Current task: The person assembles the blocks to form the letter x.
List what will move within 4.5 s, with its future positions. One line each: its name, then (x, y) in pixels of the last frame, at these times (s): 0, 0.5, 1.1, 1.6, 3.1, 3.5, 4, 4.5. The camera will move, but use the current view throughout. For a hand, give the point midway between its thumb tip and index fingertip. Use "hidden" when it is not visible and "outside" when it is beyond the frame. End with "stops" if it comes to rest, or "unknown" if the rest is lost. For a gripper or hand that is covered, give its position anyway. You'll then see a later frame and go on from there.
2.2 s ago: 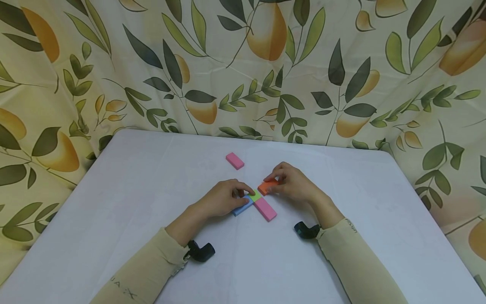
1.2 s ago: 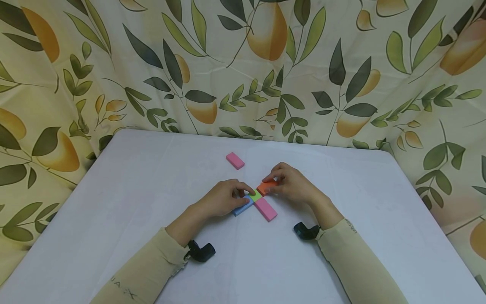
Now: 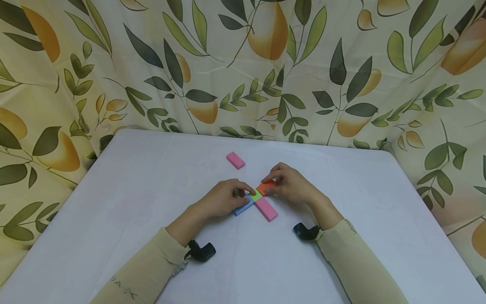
right hand: (272, 188) (272, 188) (272, 189) (273, 189) (274, 186) (274, 192) (272, 199) (270, 202)

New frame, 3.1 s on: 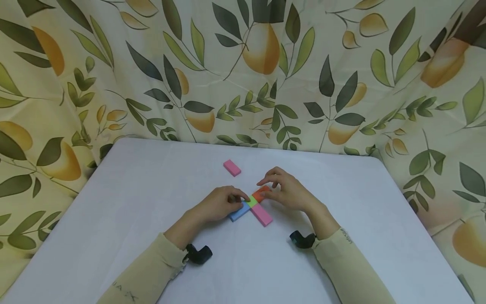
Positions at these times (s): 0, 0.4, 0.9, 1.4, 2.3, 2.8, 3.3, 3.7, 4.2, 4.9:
left hand: (254, 203) (254, 202) (254, 202) (254, 202) (255, 202) (249, 192) (240, 176) (239, 170) (242, 167) (243, 167)
right hand: (268, 191) (268, 197) (267, 204) stops

